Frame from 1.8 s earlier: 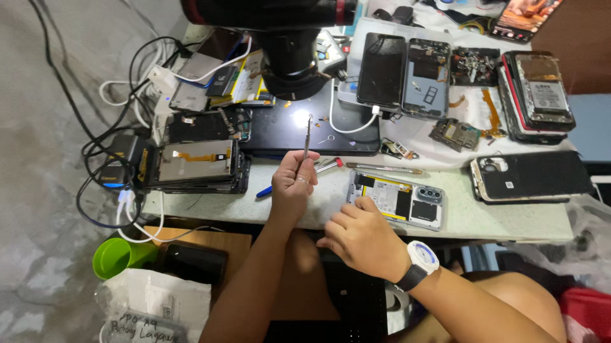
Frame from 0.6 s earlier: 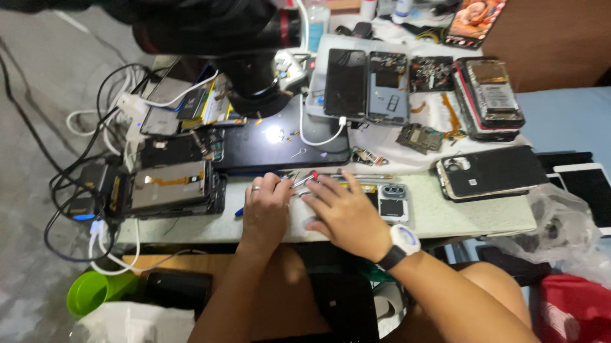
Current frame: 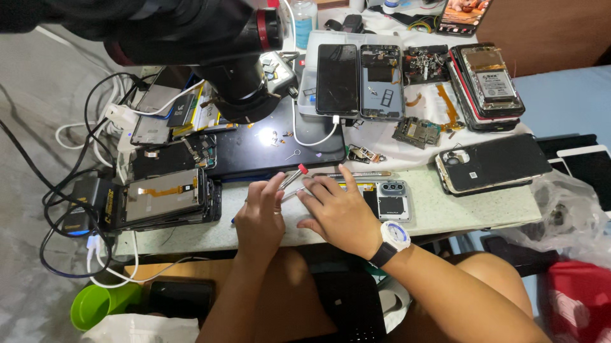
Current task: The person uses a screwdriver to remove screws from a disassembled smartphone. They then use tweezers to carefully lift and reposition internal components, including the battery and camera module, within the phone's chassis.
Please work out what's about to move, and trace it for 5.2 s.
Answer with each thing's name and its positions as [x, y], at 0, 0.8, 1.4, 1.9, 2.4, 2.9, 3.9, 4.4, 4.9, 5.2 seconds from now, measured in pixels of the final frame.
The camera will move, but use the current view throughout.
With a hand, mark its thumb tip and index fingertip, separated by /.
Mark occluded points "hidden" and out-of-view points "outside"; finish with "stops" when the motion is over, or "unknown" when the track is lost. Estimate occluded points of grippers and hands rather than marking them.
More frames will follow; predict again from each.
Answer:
red-capped precision screwdriver: [291, 178] [303, 188] [276, 180] [296, 176] [289, 171] [306, 176] [319, 176] [318, 174] [310, 170] [308, 168]
opened silver smartphone with yellow-edged battery: [368, 200] [368, 200] [339, 198] [343, 198] [348, 204] [351, 208] stops
left hand: [281, 191]/[279, 175] [288, 198]/[290, 186] [292, 187]/[273, 164] [305, 182]/[278, 156] [304, 179]/[270, 152] [316, 184]/[296, 158] [324, 181]/[316, 165] [321, 176]/[321, 155] [323, 172]/[312, 151] [312, 174]/[308, 156]
right hand: [300, 226]/[301, 193] [312, 194]/[324, 184] [350, 228]/[345, 190] [339, 218]/[339, 187] [346, 227]/[342, 193] [346, 228]/[342, 193] [414, 157]/[409, 151] [329, 192]/[326, 179] [302, 214]/[307, 207] [316, 269]/[329, 264]

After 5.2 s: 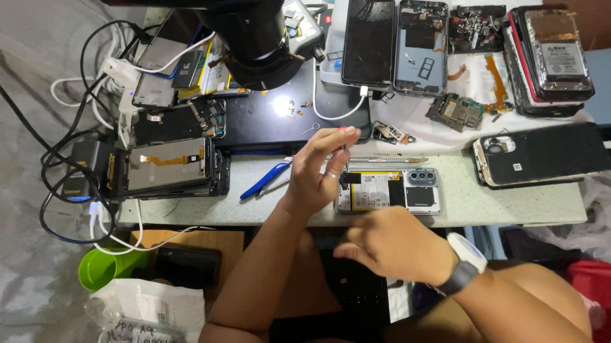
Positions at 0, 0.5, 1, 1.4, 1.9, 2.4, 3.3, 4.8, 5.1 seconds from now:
red-capped precision screwdriver: [344, 145] [359, 157] [347, 161] [346, 158] [351, 158] [353, 156] [337, 152] [320, 155] [266, 145]
left hand: [348, 152]/[348, 132] [352, 157]/[363, 142] [356, 160]/[353, 141] [356, 159]/[352, 139] [354, 160]/[356, 142] [356, 162]/[358, 140] [348, 156]/[325, 132] [336, 159]/[308, 135] [269, 142]/[229, 127]
right hand: [343, 255]/[357, 250] [363, 179]/[368, 168] [351, 189]/[350, 174] [351, 186]/[351, 169] [350, 177]/[351, 166] [349, 175]/[356, 165] [349, 172]/[358, 170] [357, 182]/[357, 177] [413, 145]/[408, 143]

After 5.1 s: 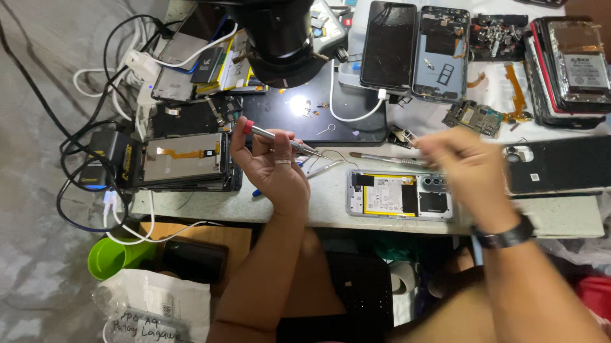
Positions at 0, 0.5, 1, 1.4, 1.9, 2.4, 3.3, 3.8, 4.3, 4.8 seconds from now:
red-capped precision screwdriver: [279, 139] [287, 145] [281, 161] [318, 162] [324, 164] [295, 155] [286, 195] [289, 185] [322, 174] [289, 151]
left hand: [282, 136]/[242, 120] [289, 136]/[257, 118] [261, 138]/[253, 123] [315, 156]/[294, 140] [319, 153]/[303, 134] [284, 136]/[265, 123] [293, 194]/[289, 197] [293, 180]/[284, 183] [344, 169]/[337, 159] [283, 151]/[276, 153]
right hand: [426, 146]/[420, 143] [512, 111]/[519, 109] [461, 122]/[466, 122] [351, 182]/[348, 178] [341, 186]/[341, 183] [359, 176]/[357, 174] [465, 113]/[475, 107] [507, 100]/[518, 98] [520, 44]/[519, 40] [512, 55]/[507, 49]

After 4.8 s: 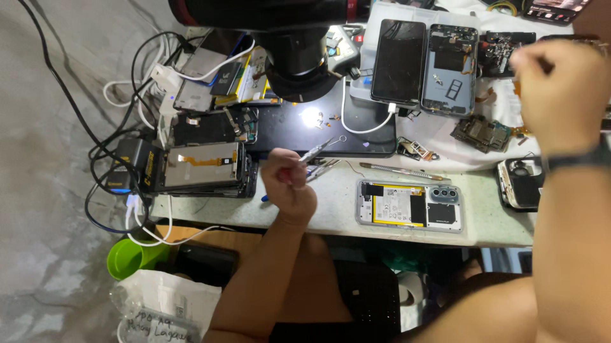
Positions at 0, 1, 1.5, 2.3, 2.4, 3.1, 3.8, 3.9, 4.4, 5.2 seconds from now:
red-capped precision screwdriver: [305, 158] [339, 157] [347, 163] [354, 167] [355, 169] [369, 164] [371, 160] [378, 160] [366, 158] [364, 161]
left hand: [299, 158]/[292, 160] [335, 158]/[315, 140] [343, 160]/[332, 146] [353, 161]/[351, 152] [357, 163]/[356, 154] [374, 167]/[379, 150] [371, 164]/[374, 146] [374, 165]/[380, 151] [371, 161]/[370, 140] [376, 163]/[363, 143]
right hand: [522, 70]/[517, 65] [380, 227]/[379, 201] [382, 226]/[380, 201] [382, 227]/[380, 202] [382, 227]/[380, 202] [383, 227]/[381, 202] [367, 178]/[368, 172] stops

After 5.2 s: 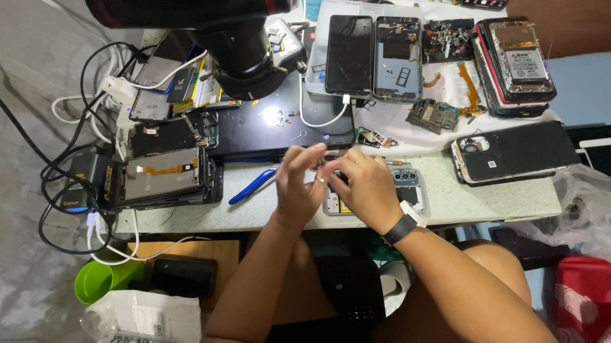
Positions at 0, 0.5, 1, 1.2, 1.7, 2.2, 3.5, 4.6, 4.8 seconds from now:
red-capped precision screwdriver: [323, 161] [330, 164] [333, 163] [332, 163] [321, 158] [326, 159] [316, 159] [299, 156] [300, 156]
left hand: [336, 161]/[318, 143] [333, 163]/[327, 150] [334, 168]/[328, 151] [341, 164]/[329, 148] [329, 161]/[310, 141] [330, 161]/[319, 144] [327, 162]/[309, 143] [313, 160]/[281, 143] [314, 160]/[283, 142]
right hand: [328, 176]/[332, 169] [329, 178]/[335, 170] [331, 178]/[336, 168] [331, 178]/[336, 169] [330, 177]/[335, 172] [329, 183]/[329, 172] [334, 190]/[333, 171] [333, 176]/[335, 174] [336, 177]/[336, 173]

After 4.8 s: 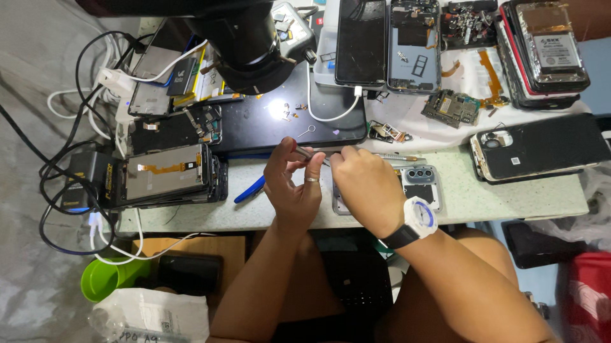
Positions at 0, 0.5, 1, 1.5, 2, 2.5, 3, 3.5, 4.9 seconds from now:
red-capped precision screwdriver: [306, 153] [309, 153] [309, 154] [310, 154] [315, 161] [327, 161] [321, 162] [325, 161] [344, 159]
phone frame with silver battery: [551, 42] [551, 42] [551, 42] [551, 42] [551, 42] [569, 46] [566, 44] [560, 41] [560, 41]
left hand: [322, 158]/[288, 139] [323, 159]/[290, 140] [324, 159]/[291, 141] [324, 160]/[291, 141] [331, 165]/[300, 149] [339, 164]/[318, 150] [335, 164]/[314, 147] [334, 166]/[315, 144] [348, 165]/[349, 139]
right hand: [344, 175]/[344, 171] [344, 173]/[341, 168] [341, 172]/[340, 167] [337, 168]/[342, 164] [409, 121]/[414, 119] [500, 11]/[498, 9] [516, 13]/[508, 20] [344, 215]/[345, 183] [346, 205]/[339, 174]

